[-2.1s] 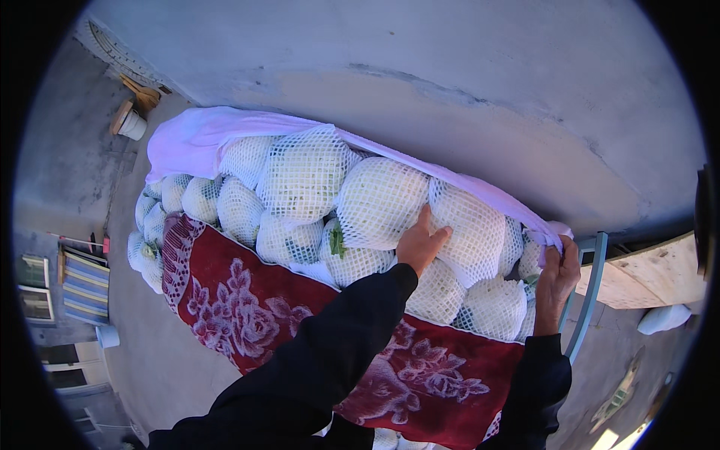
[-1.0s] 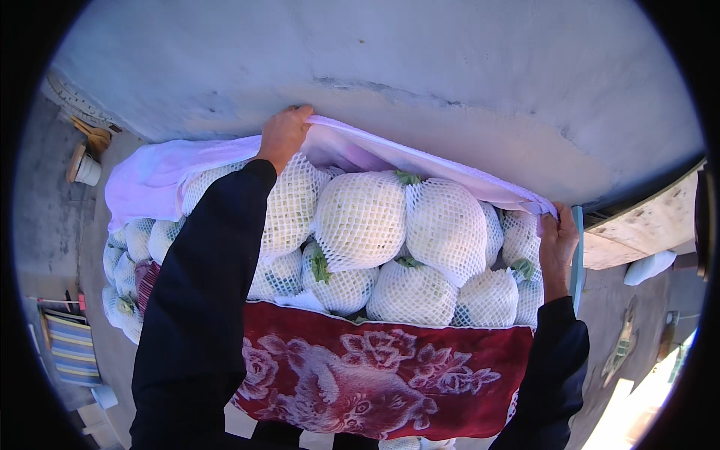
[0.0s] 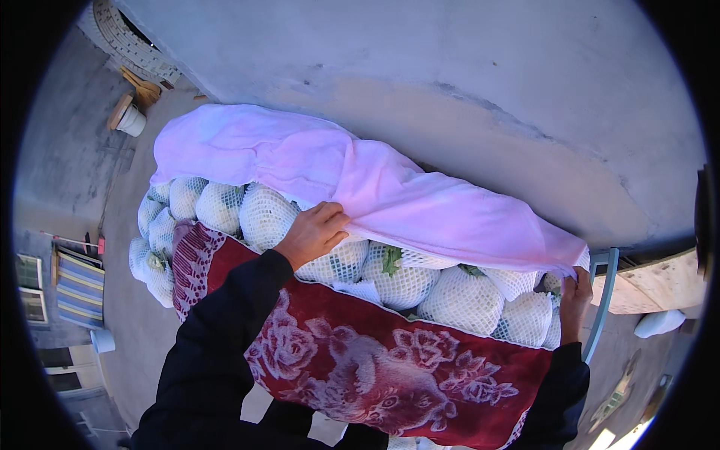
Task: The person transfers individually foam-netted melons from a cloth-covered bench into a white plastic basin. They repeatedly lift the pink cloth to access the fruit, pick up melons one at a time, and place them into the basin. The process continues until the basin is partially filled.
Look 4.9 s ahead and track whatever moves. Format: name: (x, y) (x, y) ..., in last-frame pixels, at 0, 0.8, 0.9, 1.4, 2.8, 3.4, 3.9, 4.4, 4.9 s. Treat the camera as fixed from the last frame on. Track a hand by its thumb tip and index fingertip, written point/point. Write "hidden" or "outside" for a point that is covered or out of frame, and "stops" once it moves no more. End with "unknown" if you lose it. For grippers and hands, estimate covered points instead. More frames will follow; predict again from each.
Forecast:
pink cloth: (349, 178) (326, 176) (328, 176) (309, 143) (408, 201) stops
left hand: (345, 233)/(347, 220) (289, 190)/(295, 178) (284, 183)/(289, 174) (214, 94)/(221, 90) (229, 281)/(229, 274) (288, 341)/(289, 336) (326, 393)/(330, 387) (363, 437)/(364, 423) (401, 443)/(411, 428)
right hand: (573, 279)/(573, 270) (554, 262)/(555, 253) (555, 263)/(555, 254) (583, 262)/(582, 260) (530, 248)/(543, 235) (466, 433)/(472, 429) outside outside outside/(376, 446)

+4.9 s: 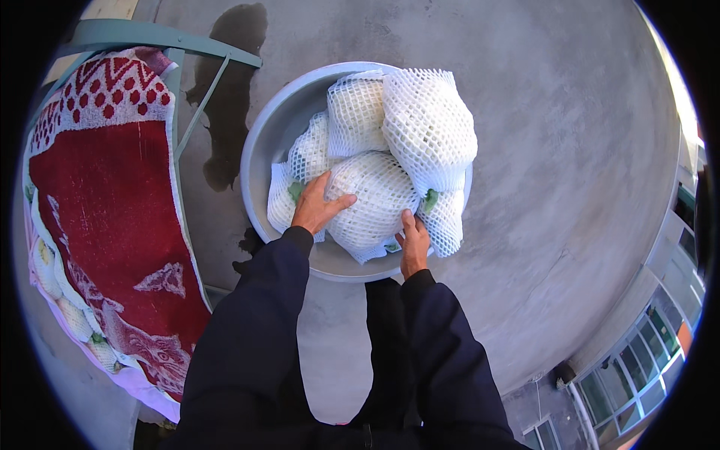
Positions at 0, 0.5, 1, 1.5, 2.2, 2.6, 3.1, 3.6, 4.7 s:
round foam-netted melon: (371, 200) (373, 203) (332, 282) hidden hidden (31, 215) hidden hidden hidden
left hand: (352, 197)/(326, 171) (357, 214)/(329, 190) (325, 319)/(265, 284) unknown
right hand: (407, 213)/(406, 213) (413, 214)/(409, 211) (419, 282)/(408, 241) unknown

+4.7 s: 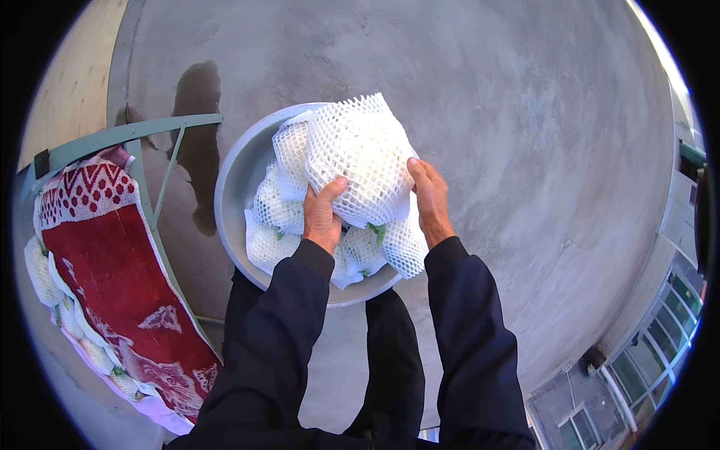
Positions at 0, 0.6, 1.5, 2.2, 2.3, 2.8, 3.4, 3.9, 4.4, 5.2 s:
large foam-netted melon: (360, 157) (133, 346) hidden (43, 286) (39, 272) (40, 244) (32, 251) stops
oblong foam-netted melon with leaf: (405, 242) (405, 242) (405, 242) (405, 242) (405, 242) (405, 242) (405, 242) (405, 242) (405, 242) (383, 214)
left hand: (344, 183)/(332, 158) (156, 377)/(160, 318) unknown
right hand: (411, 161)/(406, 162) (210, 316)/(220, 265) (35, 252)/(44, 246) (32, 253)/(43, 236) unknown

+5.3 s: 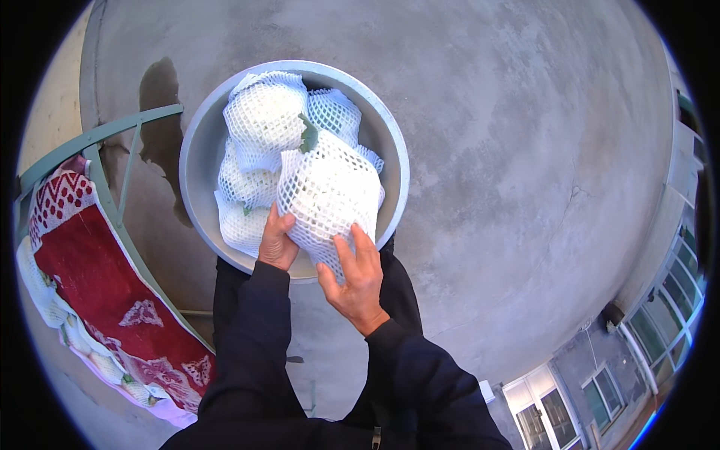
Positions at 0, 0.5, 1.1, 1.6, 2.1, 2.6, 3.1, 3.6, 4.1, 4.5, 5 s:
oblong foam-netted melon with leaf: (330, 199) (254, 290) (264, 333) outside outside hidden hidden hidden hidden hidden hidden
left hand: (290, 218)/(295, 188) (199, 266)/(232, 236) (183, 357)/(225, 294) unknown
right hand: (325, 265)/(340, 238) (314, 288)/(322, 250) (328, 364)/(295, 292) unknown

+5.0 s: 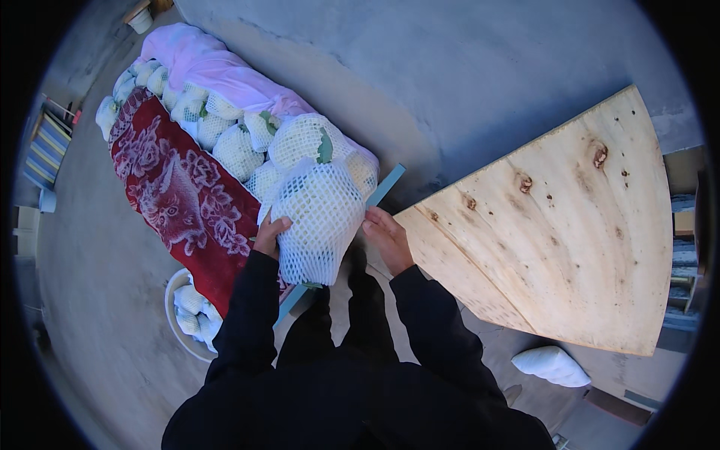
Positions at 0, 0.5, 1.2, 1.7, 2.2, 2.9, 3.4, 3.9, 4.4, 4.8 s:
pink cloth: (231, 77) (231, 77) (231, 77) (236, 86) (243, 86) (259, 90) (258, 101) (235, 94) (264, 109) (265, 121)
oblong foam-netted melon with leaf: (318, 219) (347, 192) (353, 193) (353, 208) (353, 208) (353, 208) (353, 208) (353, 208) (353, 208) hidden
left hand: (287, 221)/(291, 199) (347, 179)/(336, 155) (352, 195)/(337, 164) (291, 155)/(281, 147) (274, 115)/(274, 104) (286, 108)/(283, 117) (271, 166)/(281, 183) (277, 167)/(287, 185) (287, 161)/(297, 178) (260, 225)/(269, 240)
right hand: (368, 226)/(368, 211) (376, 196)/(375, 190) (368, 142)/(368, 137) (355, 147)/(351, 144) (363, 145)/(362, 145) (389, 150)/(387, 145) (376, 165)/(375, 153) (362, 164)/(359, 148) (395, 150)/(387, 141) (368, 192)/(361, 187)

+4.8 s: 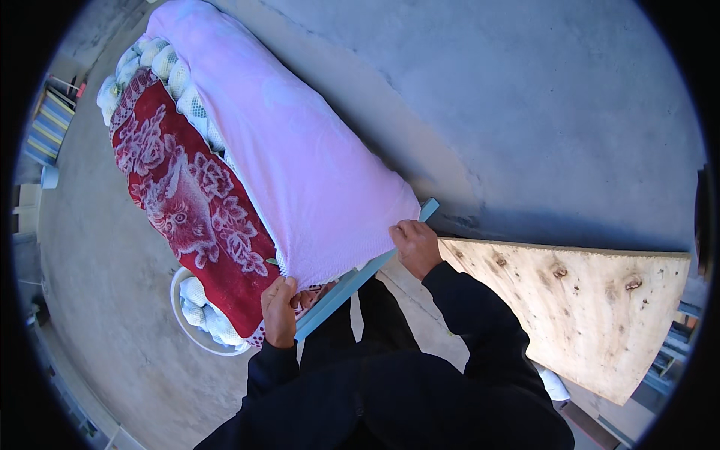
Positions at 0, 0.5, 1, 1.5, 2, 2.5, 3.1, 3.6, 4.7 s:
pink cloth: (290, 141) (288, 136) (278, 136) (259, 117) (260, 115) (276, 103) (272, 114) stops
large foam-netted melon: (290, 252) (290, 252) (290, 252) (290, 252) (290, 252) (290, 252) (301, 254) (314, 253) (319, 255)
red towel with cat and flower pattern: (189, 202) (189, 202) (189, 202) (189, 202) (189, 202) (189, 202) (189, 202) (189, 202) (200, 212)
left hand: (288, 279)/(298, 294) (307, 271)/(308, 283) (320, 267)/(311, 263) (343, 271)/(334, 268) (390, 265)/(389, 249) (302, 285)/(291, 275) (291, 277)/(288, 275) (323, 269)/(310, 266) (301, 287)/(290, 280)
right hand: (401, 237)/(396, 232) (391, 239)/(388, 233) (401, 235)/(397, 229) (405, 242)/(400, 236) (366, 206)/(366, 202) (384, 195)/(387, 186) (287, 255)/(283, 235) (292, 250)/(294, 229) (291, 228)/(298, 217)

